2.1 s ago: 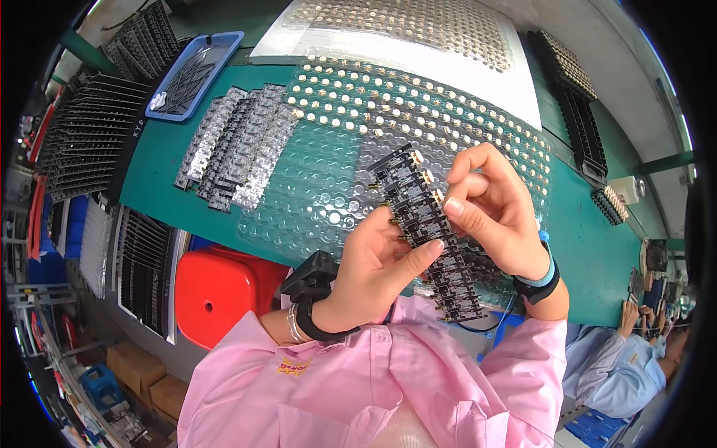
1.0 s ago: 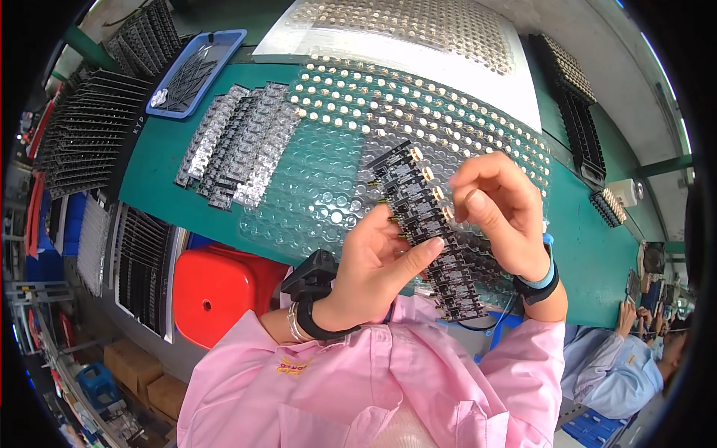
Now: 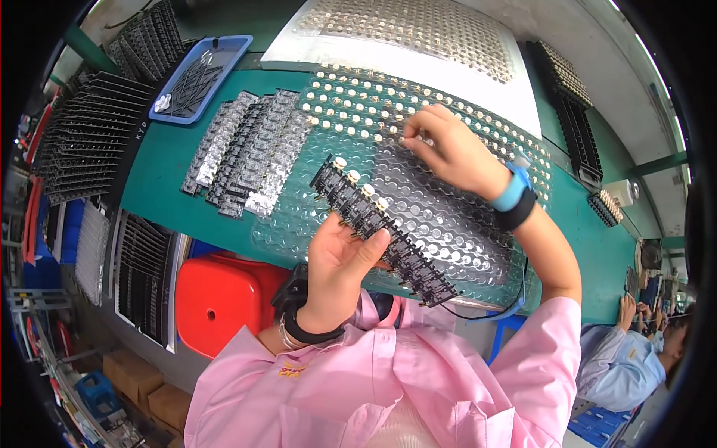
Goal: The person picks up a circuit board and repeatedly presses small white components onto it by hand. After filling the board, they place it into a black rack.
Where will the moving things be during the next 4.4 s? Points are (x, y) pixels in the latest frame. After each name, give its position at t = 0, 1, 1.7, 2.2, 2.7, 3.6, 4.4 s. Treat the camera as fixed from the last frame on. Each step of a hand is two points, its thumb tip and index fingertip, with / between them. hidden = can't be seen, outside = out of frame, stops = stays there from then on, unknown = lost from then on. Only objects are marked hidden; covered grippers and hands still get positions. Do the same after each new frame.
long black circuit board: (381, 233) (413, 231) (406, 227) (403, 226) (399, 225) hidden (401, 228)
small white round component: (382, 204) (431, 215) (422, 208) (418, 207) (415, 206) hidden (401, 196)
small white round component: hidden (447, 230) (437, 222) (431, 221) hidden hidden (419, 209)
left hand: (384, 232)/(377, 205) (424, 249)/(415, 213) (419, 239)/(406, 209) (416, 239)/(403, 211) (413, 236)/(400, 210) unknown
right hand: (413, 147)/(412, 137) (449, 223)/(430, 232) (441, 216)/(435, 224) (444, 210)/(440, 213) (431, 215)/(438, 215) (387, 135)/(385, 128) (450, 221)/(441, 214)

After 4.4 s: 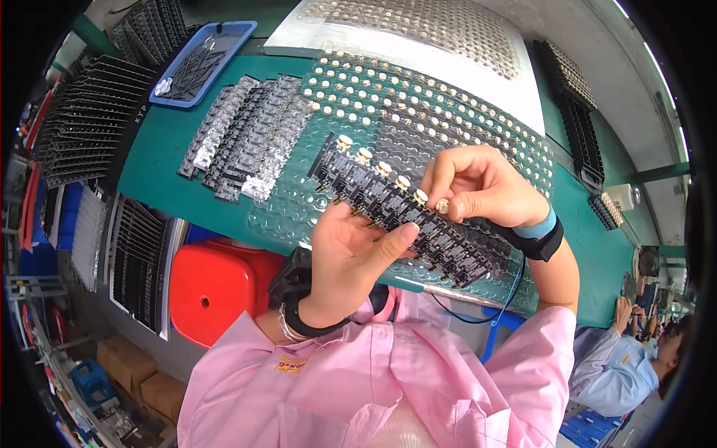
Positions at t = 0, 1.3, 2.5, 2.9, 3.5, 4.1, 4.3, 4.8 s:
long black circuit board: (401, 215) (402, 214) (390, 211) (366, 208) (369, 200) (378, 205) stops
small white round component: (402, 183) (405, 184) (388, 179) (356, 173) (358, 166) (371, 171) (381, 174) (381, 176)
small white round component: (420, 197) (421, 197) (406, 191) (375, 183) (379, 176) (391, 183) (400, 186) (399, 188)
small white round component: (443, 206) hidden (423, 203) (395, 193) (399, 186) (410, 194) (417, 199) (415, 201)
small white round component: hidden hidden hidden hidden (427, 186) (432, 204) (435, 207) (429, 210)
left hand: (409, 228)/(394, 195) (412, 230)/(397, 196) (398, 218)/(385, 189) (371, 211)/(355, 183) (375, 205)/(356, 180) (386, 212)/(372, 183) stops
right hand: (452, 209)/(442, 203) (427, 196)/(452, 215) (424, 181)/(443, 206) (375, 118)/(367, 113) (430, 189)/(430, 175) (443, 200)/(434, 202) (437, 200)/(436, 207) (431, 219)/(436, 209)

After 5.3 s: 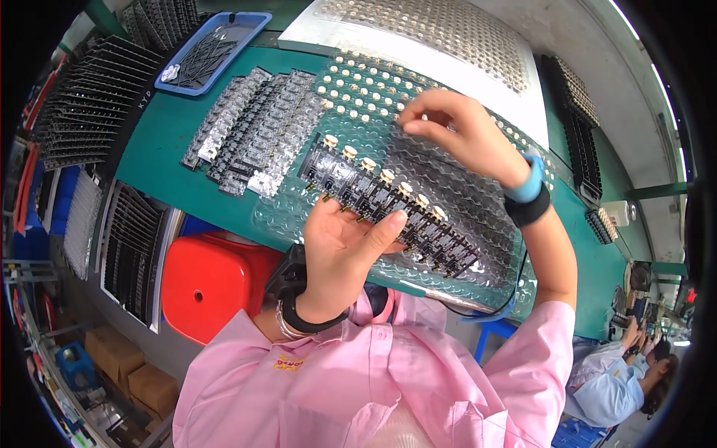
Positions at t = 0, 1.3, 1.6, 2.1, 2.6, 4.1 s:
long black circuit board: (391, 208) (379, 200) (379, 200) (382, 202) (374, 198) (338, 185)
small white round component: (387, 176) (369, 164) (371, 166) (375, 167) (369, 166) (319, 151)
small white round component: (404, 188) (389, 176) (391, 177) (394, 179) (387, 177) (340, 158)
small white round component: (422, 200) (408, 188) (410, 189) (412, 193) (404, 188) (361, 166)
small white round component: (439, 213) (426, 201) (428, 201) (431, 205) (421, 201) (382, 176)
small white round component: hidden (448, 211) (449, 211) (448, 217) (437, 213) (401, 185)
left hand: (399, 216)/(385, 188) (383, 206)/(363, 176) (386, 208)/(367, 179) (388, 208)/(370, 180) (381, 203)/(364, 178) (340, 188)/(320, 159)
right hand: (412, 135)/(408, 130) (457, 221)/(445, 202) (459, 224)/(455, 202) (459, 226)/(458, 209) (447, 223)/(447, 207) (413, 149)/(419, 146)

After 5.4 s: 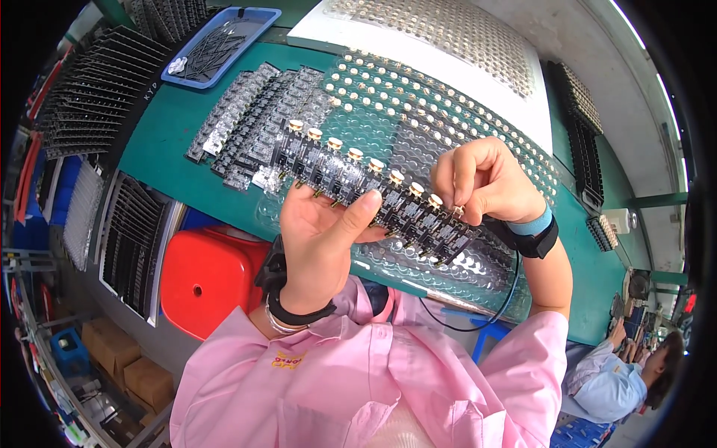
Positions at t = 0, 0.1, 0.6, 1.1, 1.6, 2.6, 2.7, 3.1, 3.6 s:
long black circuit board: (369, 194) (369, 194) (370, 195) (362, 192) (354, 189) (363, 188) (370, 190) stops
small white round component: (354, 155) (355, 155) (358, 155) (347, 153) (336, 151) (336, 146) (343, 148) (352, 153) (355, 153)
small white round component: (375, 166) (376, 166) (378, 166) (368, 163) (358, 161) (356, 156) (364, 159) (373, 164) (375, 165)
small white round component: (397, 177) (397, 177) (398, 177) (388, 174) (378, 171) (378, 166) (385, 169) (393, 175) (396, 177)
small white round component: (416, 189) (416, 190) (419, 191) (409, 186) (400, 182) (399, 177) (407, 180) (414, 188) (416, 190)
small white round component: (435, 202) (435, 202) (437, 202) (428, 197) (419, 193) (419, 188) (426, 192) (433, 200) (436, 203)
small white round component: (457, 211) (459, 211) (457, 213) (455, 217) (437, 204) (439, 200) (445, 205) (452, 212) (453, 215)
small white round component: hidden hidden hidden hidden hidden (468, 202) (473, 207) (470, 216) (469, 225)
right hand: (460, 228)/(468, 201) (462, 228)/(470, 200) (464, 226)/(470, 205) (468, 229)/(469, 208) (404, 117)/(403, 109) (477, 221)/(467, 195) (482, 223)/(472, 198) (476, 229)/(472, 212) (469, 234)/(466, 217)

